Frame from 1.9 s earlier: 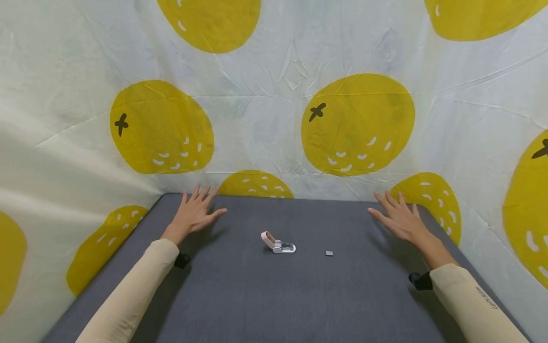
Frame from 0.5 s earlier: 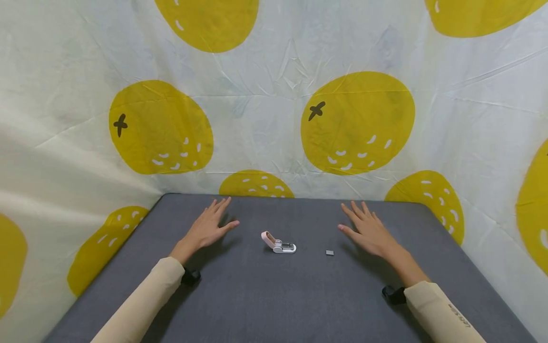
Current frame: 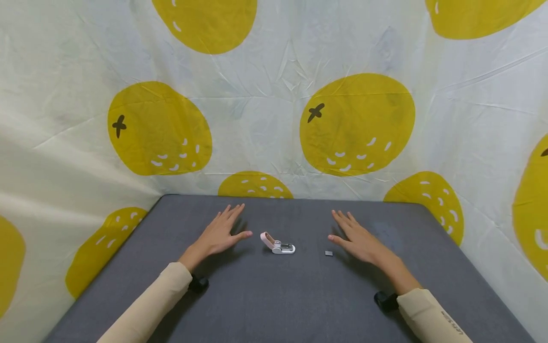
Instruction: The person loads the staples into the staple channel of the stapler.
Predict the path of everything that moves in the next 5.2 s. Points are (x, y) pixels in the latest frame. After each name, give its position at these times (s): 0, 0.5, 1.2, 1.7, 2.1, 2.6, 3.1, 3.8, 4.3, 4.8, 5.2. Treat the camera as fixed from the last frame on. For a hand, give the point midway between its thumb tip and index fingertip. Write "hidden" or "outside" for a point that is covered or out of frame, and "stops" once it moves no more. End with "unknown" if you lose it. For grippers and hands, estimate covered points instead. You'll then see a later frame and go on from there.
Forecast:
short silver staple strip: (329, 253) (329, 253) (327, 253) (325, 253) (317, 252) (306, 250) (295, 246) (287, 246) (284, 246) stops
left hand: (252, 219) (262, 230) (275, 243) (279, 243) stops
right hand: (337, 225) (331, 243) (329, 253) (329, 253) (322, 252) (312, 250) (301, 246) (293, 245) (289, 244) stops

